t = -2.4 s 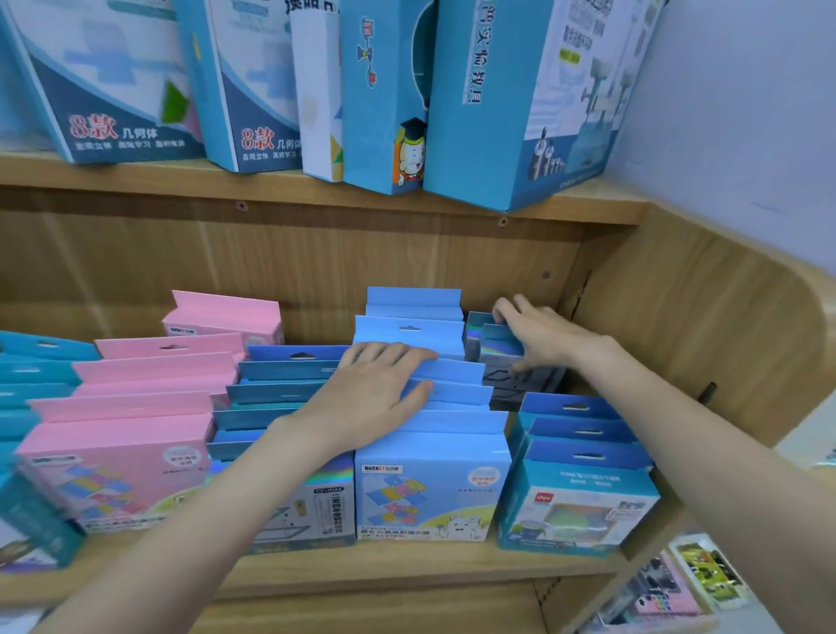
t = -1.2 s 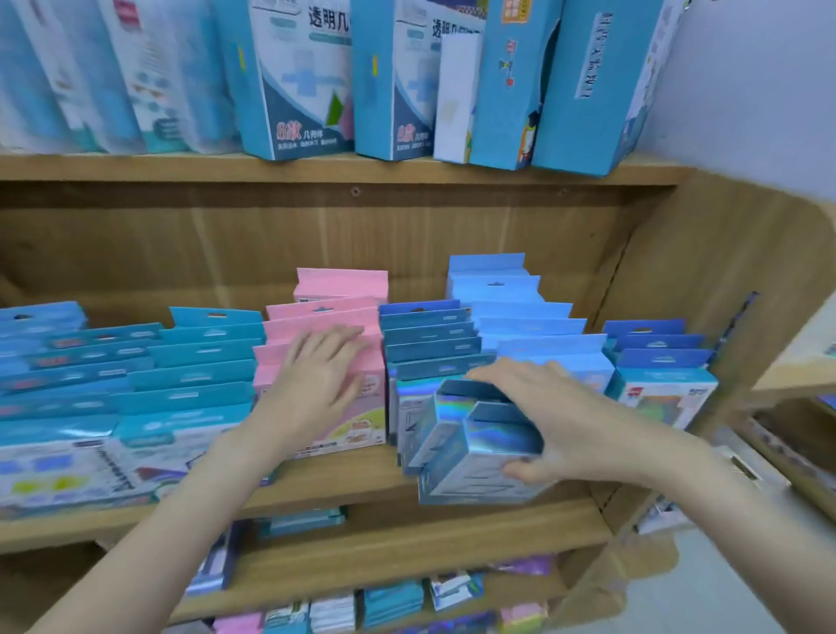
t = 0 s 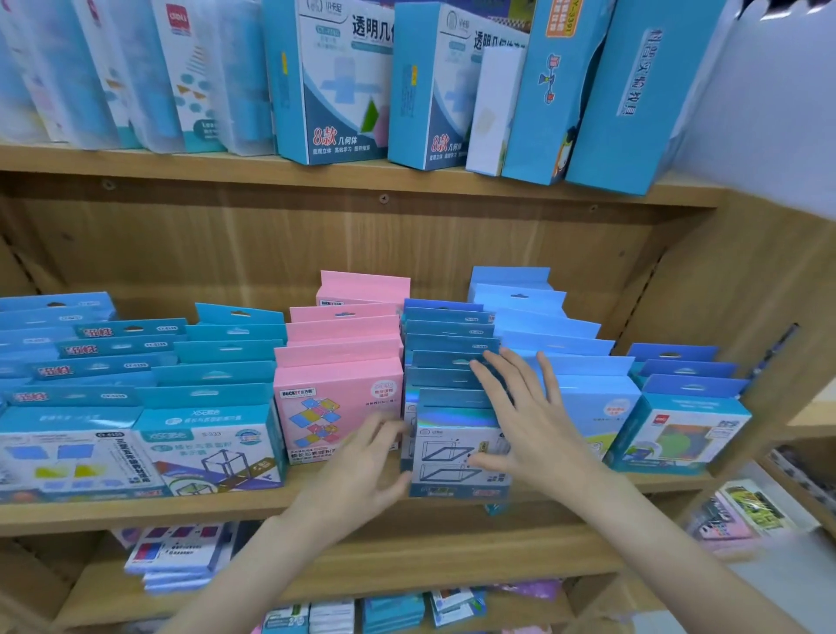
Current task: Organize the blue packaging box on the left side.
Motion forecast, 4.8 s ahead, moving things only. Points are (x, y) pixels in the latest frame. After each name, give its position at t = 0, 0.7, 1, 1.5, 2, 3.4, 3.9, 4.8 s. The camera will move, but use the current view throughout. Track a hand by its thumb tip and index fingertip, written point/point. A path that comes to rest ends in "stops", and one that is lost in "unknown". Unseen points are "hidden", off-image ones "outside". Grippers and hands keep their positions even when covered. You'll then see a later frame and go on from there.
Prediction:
light blue shape boxes: (55, 310) (55, 310) (55, 310) (55, 310) (55, 310) (55, 310) (55, 310) outside
left hand: (418, 464)/(416, 418) (389, 449)/(392, 407) (363, 436)/(373, 399) (408, 411)/(415, 377) (129, 394)/(129, 348) outside outside outside
right hand: (468, 469)/(479, 366) (462, 469)/(466, 361) (472, 480)/(471, 372) (548, 410)/(565, 363) (289, 348)/(302, 297) outside outside/(18, 351) outside/(19, 362)

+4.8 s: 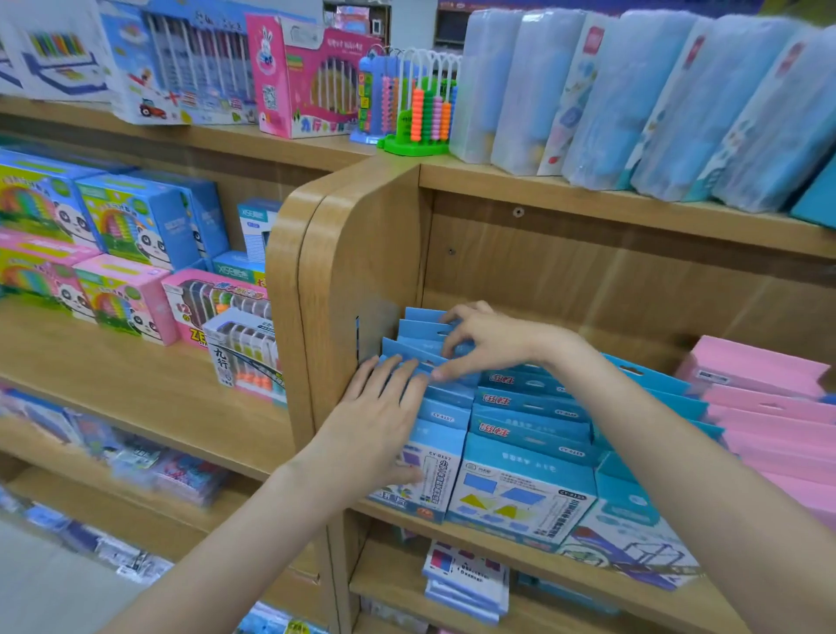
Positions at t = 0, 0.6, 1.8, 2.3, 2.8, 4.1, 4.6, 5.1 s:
light blue shape boxes: (428, 327) (435, 325) (445, 331) (445, 331) (445, 331) (431, 337) stops
left hand: (416, 495)/(412, 384) (429, 470)/(439, 371) (432, 465)/(437, 360) (434, 467)/(437, 362) (432, 466)/(437, 360) (434, 461)/(436, 340) (428, 465)/(428, 340) (430, 464)/(420, 338)
right hand: (431, 373)/(448, 373) (443, 340)/(438, 315) (504, 361)/(498, 350) (524, 351)/(515, 356) (531, 343)/(523, 337) (439, 372)/(423, 306) (429, 357)/(425, 326) (426, 345)/(424, 332)

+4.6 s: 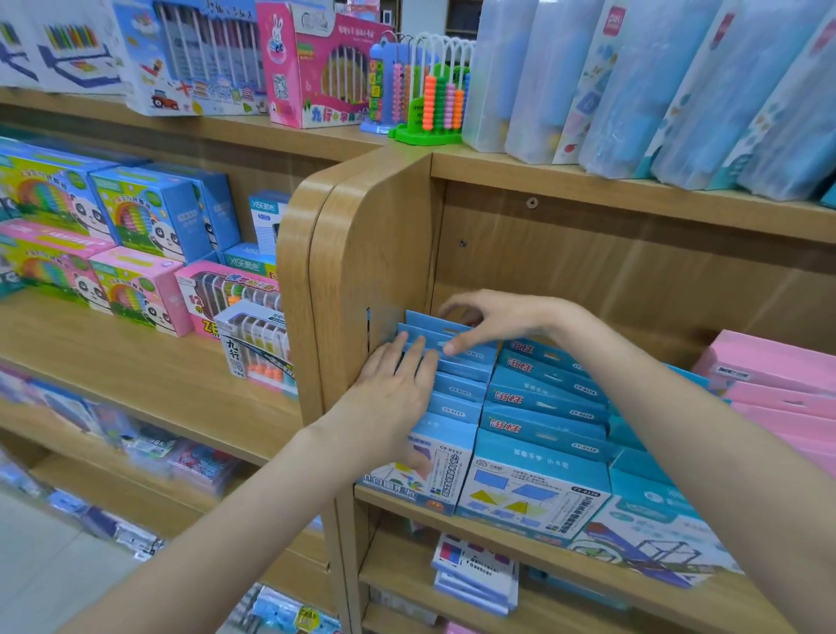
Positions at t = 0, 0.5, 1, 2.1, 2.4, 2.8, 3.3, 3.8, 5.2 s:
bunch of pink boxes: (803, 444) (803, 444) (803, 444) (803, 444) (803, 444) (803, 444) (803, 444) (803, 444) outside
bunch of turquoise boxes: (653, 523) (653, 523) (653, 523) (653, 523) (653, 523) (653, 523) (685, 523) (693, 540) (699, 529)
left hand: (437, 457)/(438, 332) (440, 456)/(430, 330) (476, 500)/(485, 383) (497, 496)/(498, 410) (491, 497)/(496, 413) (532, 513)/(523, 412) (574, 518)/(624, 405) (558, 506)/(606, 415) (703, 542)/(690, 435)
right hand: (439, 349)/(435, 318) (437, 337)/(434, 325) (552, 380)/(544, 350) (548, 397)/(523, 360) (545, 398)/(523, 363) (631, 375)/(613, 345) (677, 550)/(648, 427) (673, 554)/(651, 445) (797, 520)/(797, 433)

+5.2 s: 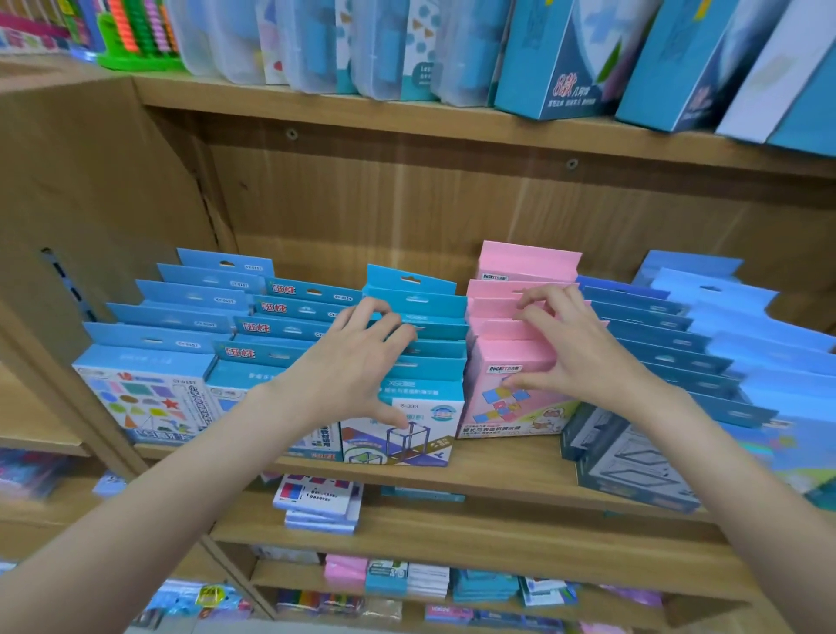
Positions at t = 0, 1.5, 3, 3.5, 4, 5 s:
bunch of pink boxes: (520, 386) (520, 383) (520, 383) (520, 383) (520, 383) (540, 376)
left hand: (421, 417)/(421, 332) (376, 408)/(374, 331) (382, 413)/(374, 333) (388, 408)/(384, 306) (381, 406)/(367, 326) (522, 387)/(519, 329)
right hand: (499, 384)/(509, 316) (423, 309)/(417, 291) (423, 304)/(405, 292) (434, 277)/(411, 274) (436, 292)/(413, 288) (608, 395)/(635, 364)

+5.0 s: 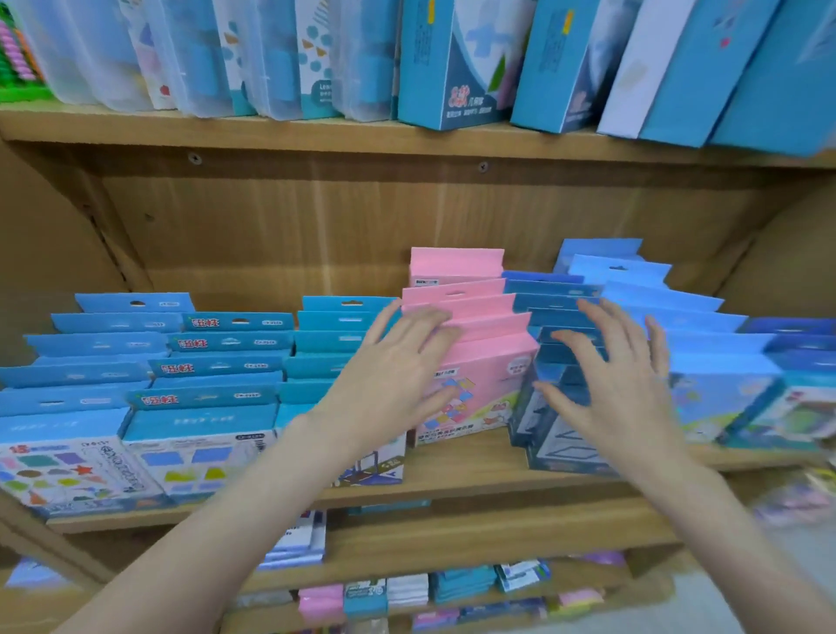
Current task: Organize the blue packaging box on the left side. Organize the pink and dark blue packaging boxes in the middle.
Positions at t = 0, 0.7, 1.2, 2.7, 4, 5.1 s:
pair of dark blue holographic boxes: (575, 425) (603, 414) (601, 416) (603, 426) stops
bunch of pink boxes: (477, 373) (470, 388) (480, 415) (476, 437) (476, 436) (476, 427)
left hand: (459, 387)/(451, 331) (490, 381)/(501, 310) (502, 405)/(511, 327) (409, 434)/(414, 344) (461, 446)/(432, 355) (444, 445)/(427, 361)
right hand: (539, 381)/(559, 348) (545, 394)/(587, 349) (558, 405)/(587, 349) (478, 425)/(465, 354) (475, 419)/(459, 362) (480, 318)/(470, 327)

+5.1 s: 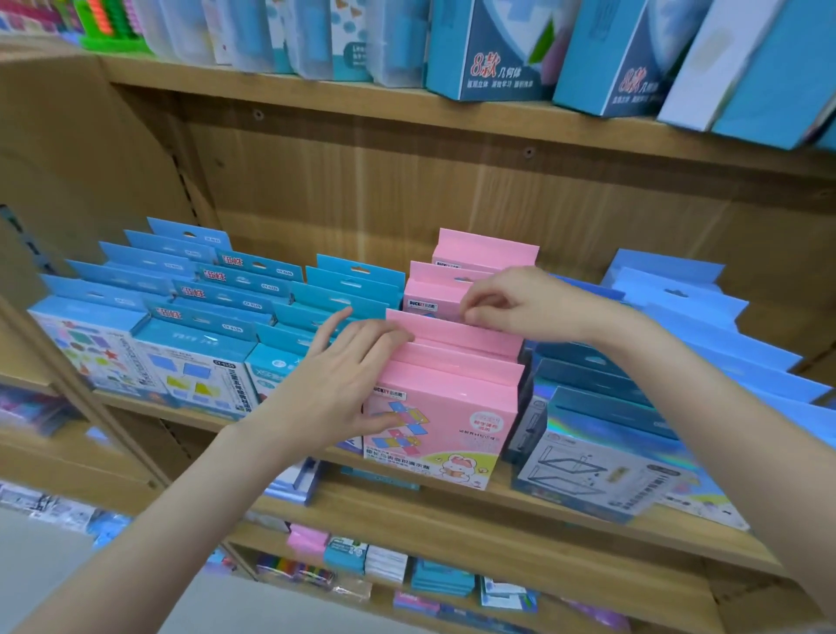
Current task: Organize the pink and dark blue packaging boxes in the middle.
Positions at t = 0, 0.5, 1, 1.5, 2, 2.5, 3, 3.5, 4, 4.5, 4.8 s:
pink hang-tab box: (483, 252) (483, 252) (483, 252) (472, 275) (464, 234) (466, 279) (462, 296) stops
pink hang-tab box: (441, 290) (460, 301) (452, 303) (456, 322) stops
left hand: (400, 425)/(402, 338) (412, 430)/(411, 309) (413, 426)/(410, 321) (413, 423)/(407, 324) (409, 426)/(407, 325) (406, 429)/(406, 326) (405, 432)/(407, 325) (407, 432)/(400, 319) (400, 431)/(392, 317) (402, 426)/(383, 315) (401, 420)/(378, 316)
right hand: (467, 308)/(458, 316) (449, 312)/(466, 271) (444, 319)/(467, 302) (488, 262)/(479, 228) (488, 182)/(475, 174) (492, 254)/(469, 241) (484, 284)/(460, 284) (486, 286)/(467, 284) (532, 247)/(517, 253) (501, 240)/(492, 246) (498, 234)/(489, 244)

